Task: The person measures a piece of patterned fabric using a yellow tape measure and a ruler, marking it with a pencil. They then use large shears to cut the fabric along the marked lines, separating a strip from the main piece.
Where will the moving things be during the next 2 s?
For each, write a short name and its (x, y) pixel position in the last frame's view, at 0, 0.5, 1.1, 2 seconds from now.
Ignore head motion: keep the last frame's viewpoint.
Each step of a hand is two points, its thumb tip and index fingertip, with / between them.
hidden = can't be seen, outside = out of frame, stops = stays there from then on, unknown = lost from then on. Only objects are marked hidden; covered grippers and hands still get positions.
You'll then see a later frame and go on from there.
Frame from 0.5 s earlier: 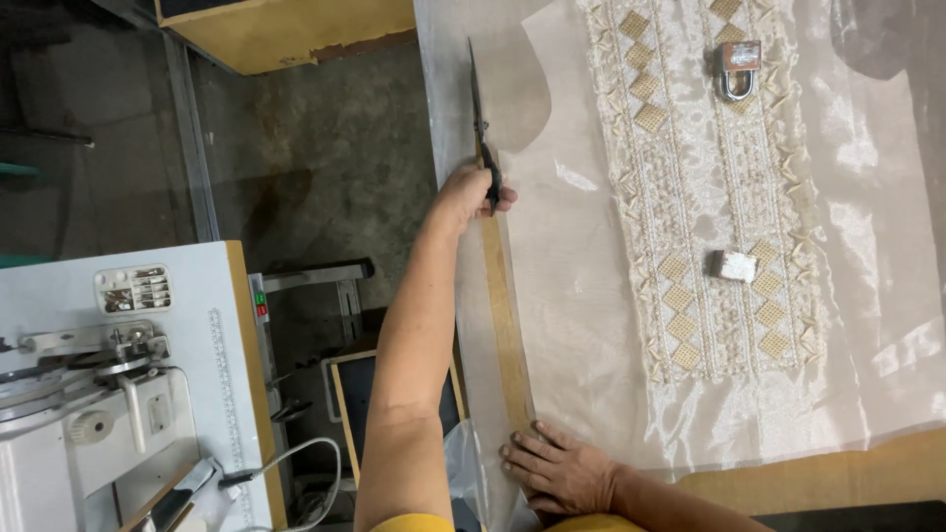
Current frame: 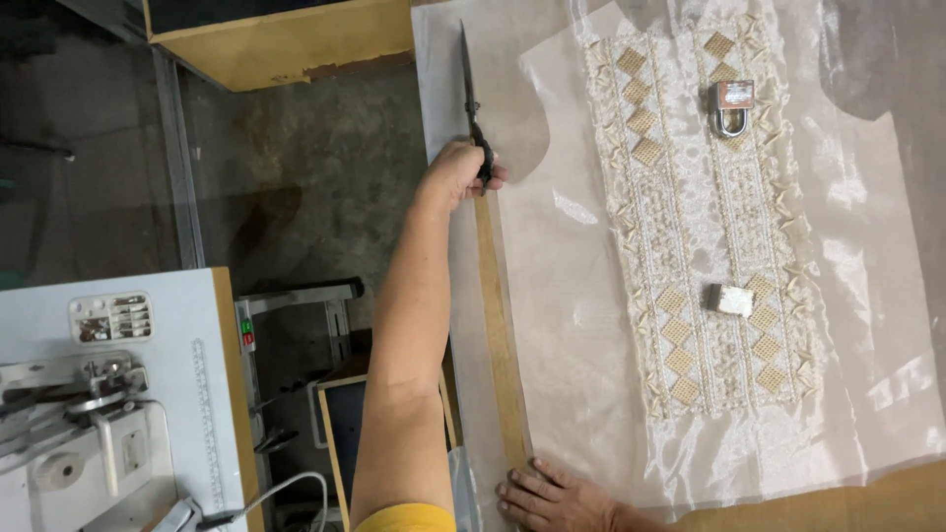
large black-handled shears: (473, 115) (467, 82) (621, 265) (611, 312)
sheer white fabric strip: (464, 284) (464, 284) (464, 284) (432, 380)
left hand: (491, 158)/(500, 159) (491, 124)/(493, 126) (606, 320)/(601, 306) (427, 471)/(419, 463)
right hand: (526, 524)/(502, 507) (532, 506)/(505, 498) outside/(512, 506) outside/(507, 511)

